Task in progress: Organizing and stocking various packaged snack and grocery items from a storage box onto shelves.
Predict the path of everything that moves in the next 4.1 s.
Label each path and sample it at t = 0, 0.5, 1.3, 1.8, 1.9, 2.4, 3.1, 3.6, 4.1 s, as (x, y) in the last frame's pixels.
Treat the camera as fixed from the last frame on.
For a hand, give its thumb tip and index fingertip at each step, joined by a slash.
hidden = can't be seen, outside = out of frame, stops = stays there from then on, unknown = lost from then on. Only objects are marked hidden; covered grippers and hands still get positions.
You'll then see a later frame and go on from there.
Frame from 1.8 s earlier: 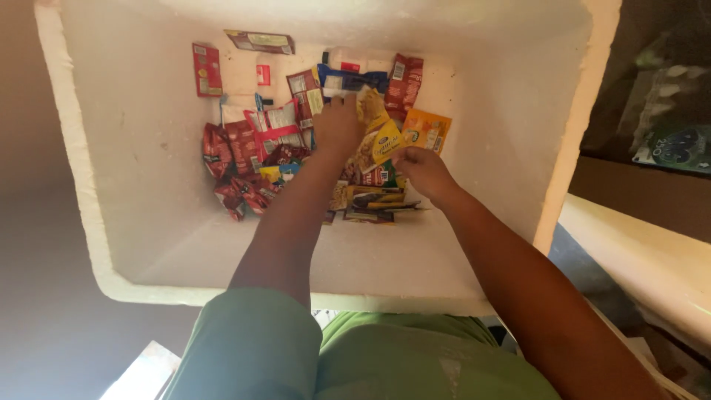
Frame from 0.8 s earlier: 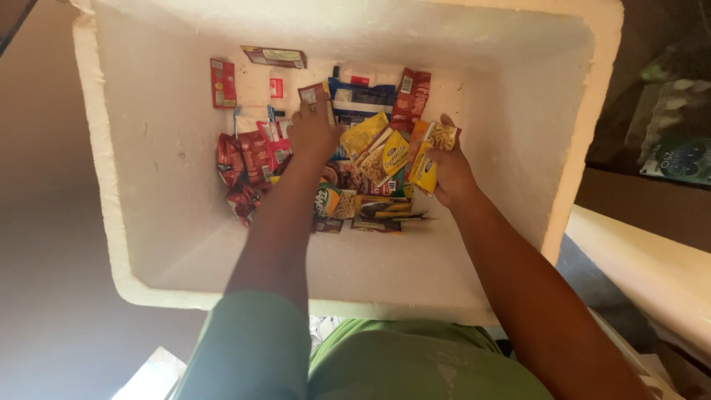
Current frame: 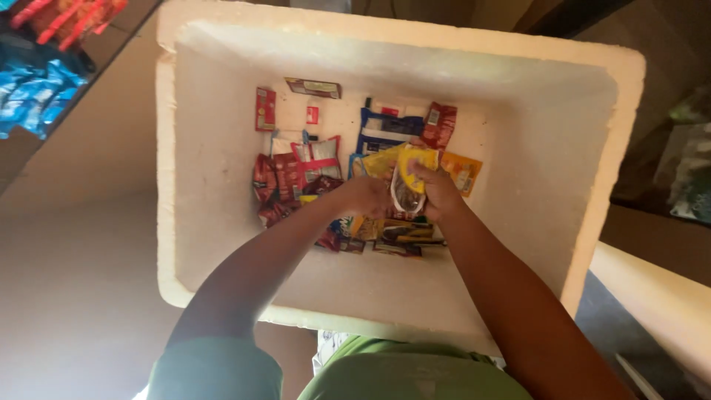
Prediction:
stack of yellow seasoning packets: (413, 180) (433, 190) (440, 186) (448, 185) (451, 179) (452, 153) (468, 154) (486, 148) (487, 145)
stack of yellow seasoning packets: (405, 236) (405, 236) (405, 236) (405, 236) (405, 236) (405, 236) (405, 236) (405, 236) (443, 211)
left hand: (388, 194)/(390, 198) (327, 95)/(303, 87) (387, 103)/(362, 106) (360, 120)/(353, 110) (378, 136)/(377, 122) (401, 119)/(391, 127) (422, 146)/(419, 121) (439, 162)/(429, 160) (430, 222)/(438, 204)
right hand: (412, 161)/(410, 141) (431, 176)/(431, 154) (437, 170)/(437, 153) (446, 172)/(452, 149) (449, 169)/(456, 140) (457, 144)/(451, 132) (470, 146)/(477, 113) (482, 139)/(506, 106) (483, 138)/(509, 106)

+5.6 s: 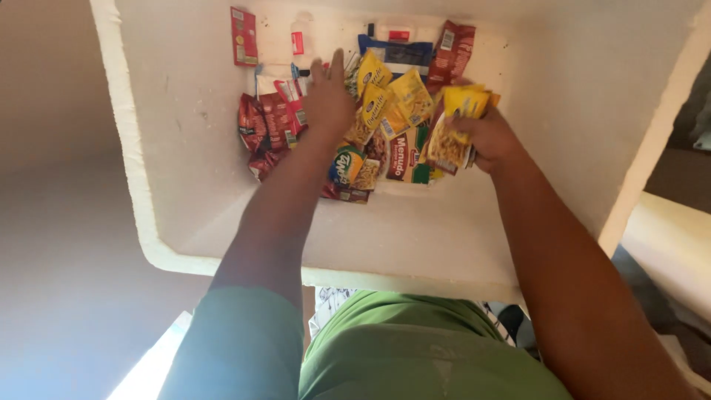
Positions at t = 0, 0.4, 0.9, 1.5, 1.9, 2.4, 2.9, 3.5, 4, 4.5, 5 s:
stack of yellow seasoning packets: (457, 128) (474, 121) (463, 143) (464, 146) (434, 158) (468, 147) (461, 144) (344, 190) (320, 214) (285, 308) (213, 332)
stack of yellow seasoning packets: (368, 91) (376, 104) stops
left hand: (348, 99)/(345, 58) (371, 180)/(367, 175) (375, 225)/(374, 212) (366, 210)/(364, 207) (408, 125)/(411, 130) (396, 169)/(394, 159) (400, 177)/(404, 156) (319, 150)/(296, 120) (295, 263)/(271, 201) (252, 304)/(247, 235) (155, 312)/(162, 253)
right hand: (448, 123)/(456, 84) (474, 117)/(452, 70) (462, 144)/(448, 95) (463, 146)/(453, 98) (464, 130)/(431, 108) (468, 138)/(468, 99) (458, 137)/(458, 106) (383, 182)/(309, 145) (323, 240)/(322, 122) outside/(206, 238) (168, 390)/(119, 314)

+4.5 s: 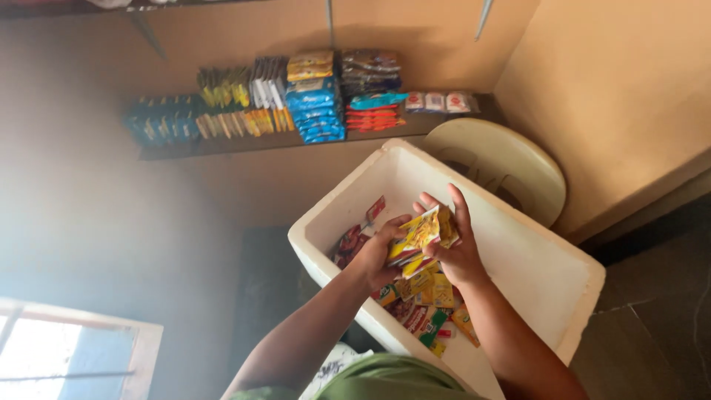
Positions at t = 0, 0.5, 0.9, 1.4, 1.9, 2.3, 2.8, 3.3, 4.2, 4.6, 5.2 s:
stack of yellow seasoning packets: (423, 238) (397, 222) (363, 200) (375, 168) (426, 151) (442, 115) (438, 105) (389, 25) outside outside hidden
left hand: (402, 233)/(411, 217) (375, 206)/(382, 197) (338, 188)/(366, 199) (354, 159)/(365, 152) (409, 142)/(412, 137) (428, 113)/(425, 107) (422, 104)/(419, 95) (357, 10)/outside outside outside unknown
right hand: (430, 247)/(449, 187) (408, 209)/(416, 184) (372, 181)/(384, 162) (373, 165)/(397, 145) (435, 148)/(445, 133) (452, 109)/(450, 94) (451, 107)/(454, 78) (419, 60)/outside outside outside outside

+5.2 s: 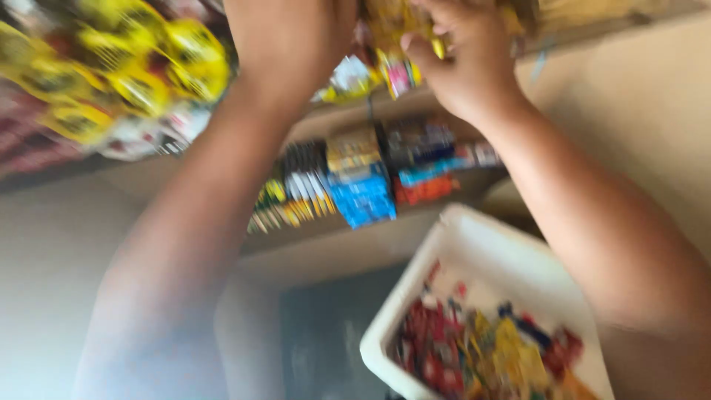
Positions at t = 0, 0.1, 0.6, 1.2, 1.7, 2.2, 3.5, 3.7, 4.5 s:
stack of yellow seasoning packets: (487, 344) (487, 344) (487, 344) (487, 344) (494, 309) (549, 321) (558, 303) (540, 298) (498, 277)
right hand: (404, 41)/(407, 1) (439, 101)/(438, 70) (556, 320)/(551, 310) (538, 359)/(536, 353) (544, 357)/(538, 352) (563, 317)/(552, 318) (569, 295)/(559, 286) (558, 301)/(557, 280) (534, 285)/(551, 228)

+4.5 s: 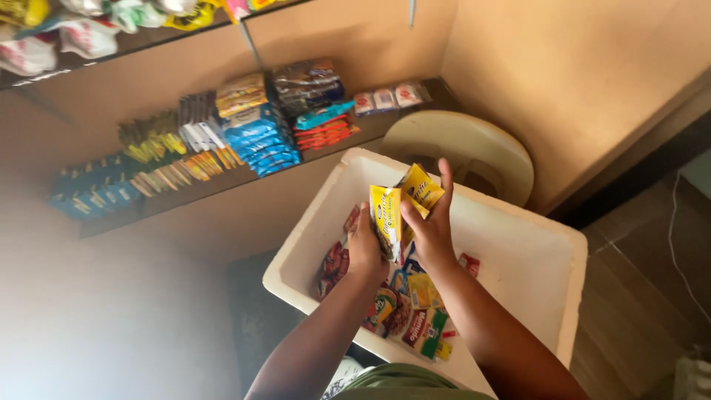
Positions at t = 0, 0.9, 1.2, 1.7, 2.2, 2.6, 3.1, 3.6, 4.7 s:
stack of yellow seasoning packets: (400, 211) (325, 208) (323, 198) (268, 116) outside outside outside hidden hidden
left hand: (363, 206)/(383, 206) (295, 204)/(313, 200) (289, 203)/(309, 190) (244, 146)/(225, 92) outside outside outside (278, 147)/(280, 109) (418, 323)/(438, 327)
right hand: (408, 203)/(429, 166) (323, 206)/(339, 163) (323, 190)/(334, 169) (268, 104)/(283, 93) outside outside outside (286, 115)/(278, 95) (456, 327)/(457, 323)

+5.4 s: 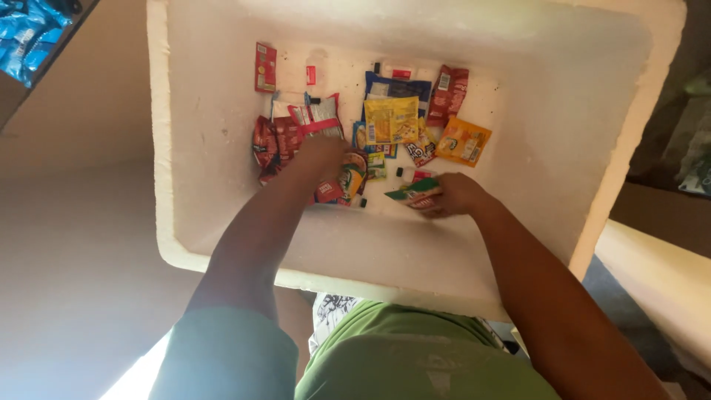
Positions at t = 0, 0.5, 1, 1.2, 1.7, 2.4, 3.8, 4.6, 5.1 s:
bunch of red coffee sachets: (280, 150) (377, 192) (416, 170) (415, 170) (387, 174) (391, 184) (351, 203) (314, 192) (216, 262)
green and maroon Menudo mix packet: (418, 194) (433, 187) (439, 205) (438, 209) (436, 212) (438, 210) (423, 222) (443, 211) (443, 211)
left hand: (343, 171)/(349, 146) (364, 188)/(365, 179) (339, 174)/(339, 171) (307, 207)/(307, 199) (369, 159)/(362, 162) (296, 159)/(293, 153) (320, 156)/(299, 147) (236, 239)/(235, 208) (111, 366)/(119, 315)
right hand: (424, 205)/(421, 195) (433, 178)/(441, 146) (405, 171)/(408, 168) (406, 170)/(408, 167) (384, 169)/(377, 163) (380, 168)/(388, 138) (366, 224)/(331, 182) (327, 242)/(297, 182) (223, 315)/(179, 251)

